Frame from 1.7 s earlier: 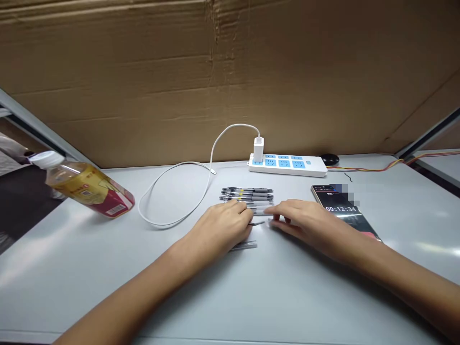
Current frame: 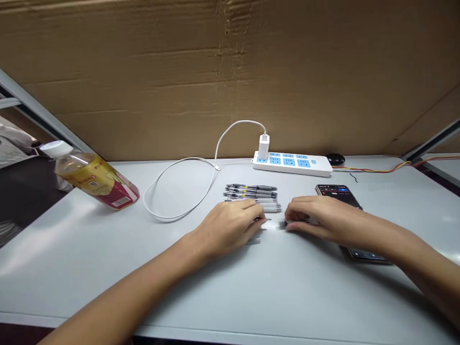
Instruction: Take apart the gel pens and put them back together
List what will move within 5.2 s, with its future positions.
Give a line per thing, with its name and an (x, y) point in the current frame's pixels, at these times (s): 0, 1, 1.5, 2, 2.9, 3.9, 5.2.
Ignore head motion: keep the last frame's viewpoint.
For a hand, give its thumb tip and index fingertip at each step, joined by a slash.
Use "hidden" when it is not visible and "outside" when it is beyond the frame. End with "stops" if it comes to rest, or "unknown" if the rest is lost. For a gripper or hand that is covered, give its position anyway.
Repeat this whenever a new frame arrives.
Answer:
clear gel pen with black clip: (249, 241) hidden hidden (249, 238) (266, 213) (262, 211) hidden
black ink refill with yellow end: (264, 219) (272, 219) (281, 228) (288, 229) (281, 215) (267, 211) hidden
clear pen end section: (285, 222) (288, 218) (293, 231) (304, 232) (291, 215) (282, 211) hidden
left hand: (259, 218)/(259, 224) (256, 224)/(279, 216) (256, 225)/(267, 215) (263, 250)/(247, 239) (264, 214)/(262, 217) (260, 213)/(256, 216) (241, 202)/(252, 201)
right hand: (290, 226)/(296, 229) (280, 223)/(280, 224) (278, 232)/(262, 225) (296, 235)/(296, 243) (287, 219)/(270, 217) (285, 208)/(286, 220) (249, 210)/(264, 218)

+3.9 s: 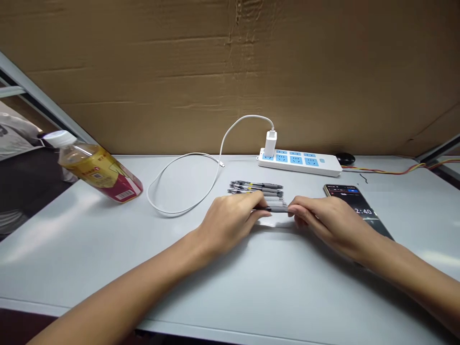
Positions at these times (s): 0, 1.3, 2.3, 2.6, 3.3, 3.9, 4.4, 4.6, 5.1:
clear gel pen with black clip: (267, 209) hidden (257, 181) stops
clear gel pen with black clip: hidden hidden (250, 202) (265, 208) (260, 215) (266, 219) stops
clear pen end section: hidden hidden hidden (278, 209) hidden hidden (278, 217) (275, 216) (282, 218)
left hand: (265, 211)/(261, 214) (247, 199)/(258, 198) (240, 204)/(240, 214) (254, 211)/(257, 214) (252, 219)/(250, 221) (262, 226)/(254, 225) (264, 226)/(254, 224) (261, 222)/(252, 225) (264, 221)/(252, 233)
right hand: (293, 207)/(292, 220) (255, 208)/(270, 217) (272, 216)/(264, 208) (284, 218)/(273, 211) (270, 219)/(267, 221) (273, 223)/(272, 226) (276, 224)/(268, 218) (281, 216)/(269, 219) (284, 220)/(277, 224)

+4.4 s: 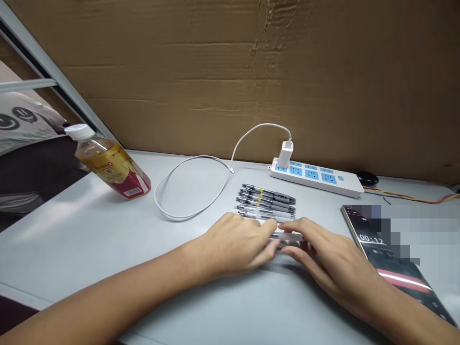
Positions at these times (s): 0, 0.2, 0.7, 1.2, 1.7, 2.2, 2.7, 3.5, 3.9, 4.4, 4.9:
clear gel pen with black clip: (277, 237) (279, 233) (280, 237) (278, 239) (277, 244) (277, 236) (276, 245) (282, 246) (277, 236) (274, 240) (253, 234)
clear pen end section: (291, 238) (287, 236) (297, 240) (295, 243) (306, 248) (285, 237) (294, 249) (302, 248) (291, 237) (287, 243) (291, 241)
left hand: (274, 245)/(263, 241) (271, 239)/(260, 241) (275, 240)/(260, 251) (270, 240)/(257, 245) (281, 253)/(269, 251) (274, 239)/(262, 250) (277, 251)/(264, 259) (273, 249)/(265, 252) (265, 241)/(261, 243) (269, 243)/(260, 245) (249, 237)/(246, 235)
right hand: (289, 246)/(280, 237) (294, 236)/(279, 237) (298, 242)/(291, 246) (287, 243)/(284, 235) (291, 245)/(288, 252) (289, 242)/(273, 240) (295, 247)/(283, 253) (287, 249)/(286, 252) (284, 240)/(277, 250) (284, 241)/(285, 242) (287, 242)/(282, 243)

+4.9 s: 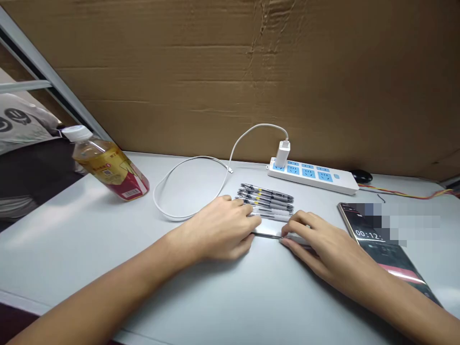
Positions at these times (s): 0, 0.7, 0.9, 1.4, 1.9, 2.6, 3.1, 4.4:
clear gel pen with black clip: (253, 232) hidden hidden hidden (201, 227) stops
black ink refill with yellow end: (264, 235) (267, 227) (267, 225) (266, 225) (268, 222) (271, 225) (262, 222) (251, 222)
clear pen end section: (290, 239) (292, 229) (290, 230) (284, 232) (279, 235) (283, 237) (285, 239) (285, 233)
left hand: (249, 235)/(245, 233) (240, 227)/(233, 233) (244, 226)/(237, 226) (249, 221)/(245, 226) (260, 228)/(255, 228) (257, 230)/(251, 234) (225, 240)/(224, 247) (231, 218)/(232, 226)
right hand: (286, 239)/(281, 240) (296, 230)/(299, 240) (297, 228)/(297, 236) (289, 231)/(290, 236) (283, 240)/(276, 236) (285, 239)/(288, 243) (293, 241)/(286, 245) (292, 238)/(281, 240)

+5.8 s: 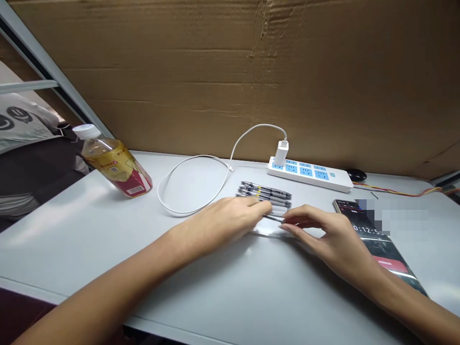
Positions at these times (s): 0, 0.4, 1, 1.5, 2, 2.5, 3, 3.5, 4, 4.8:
clear gel pen with black clip: (204, 221) (204, 221) (204, 221) (204, 221) (204, 221) (220, 226) (236, 231) (256, 233) (272, 227) (272, 220)
black ink refill with yellow end: (268, 218) (270, 218) (273, 218) (273, 220) (277, 203) (276, 215) (279, 235) (278, 235) (281, 229) hidden
clear pen end section: (292, 224) (290, 223) (288, 222) (295, 227) (301, 215) (298, 222) hidden hidden hidden (289, 222)
left hand: (250, 220)/(258, 226) (269, 224)/(271, 227) (268, 220)/(268, 222) (250, 219)/(281, 213) (243, 204)/(247, 205) (237, 214)/(245, 219) (243, 240)/(236, 232) (251, 235)/(248, 236) (275, 234)/(278, 231) (268, 217)/(265, 222)
right hand: (286, 226)/(283, 223) (287, 230)/(282, 209) (290, 227)/(283, 224) (289, 231)/(283, 227) (295, 216)/(290, 211) (295, 224)/(280, 216) (287, 240)/(277, 238) (285, 240)/(273, 236) (285, 232)/(287, 236) (295, 223)/(296, 230)

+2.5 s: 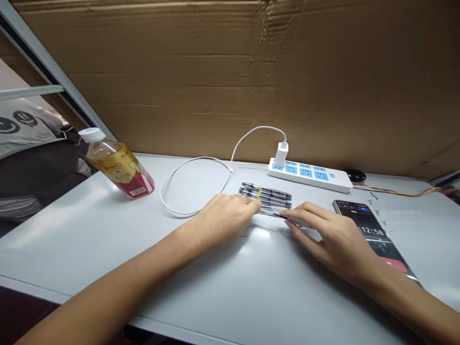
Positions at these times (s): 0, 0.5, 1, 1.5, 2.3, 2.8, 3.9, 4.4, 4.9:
clear gel pen with black clip: (236, 232) (238, 231) (256, 233) (273, 227) (273, 220) (274, 218) (263, 187) (266, 184) (266, 184)
black ink refill with yellow end: (277, 216) (279, 235) (279, 235) (282, 229) hidden hidden hidden hidden hidden
clear pen end section: (298, 222) hidden hidden hidden (289, 222) (285, 219) hidden hidden hidden
clear gel pen with black clip: (267, 211) (267, 211) (267, 211) (267, 211) (267, 211) (267, 211) (262, 217) (269, 219) (271, 221)
left hand: (238, 214)/(247, 220) (244, 240)/(238, 232) (252, 235)/(249, 236) (276, 234)/(279, 231) (268, 217)/(266, 222) (270, 217)/(268, 223) (252, 217)/(250, 216) (262, 220)/(253, 221) (257, 225)/(252, 233)
right hand: (295, 224)/(281, 217) (287, 240)/(277, 238) (286, 239)/(274, 236) (285, 232)/(288, 236) (295, 223)/(297, 230) (314, 228)/(287, 217) (278, 189)/(267, 185) (289, 226)/(278, 226) (293, 230)/(283, 221)

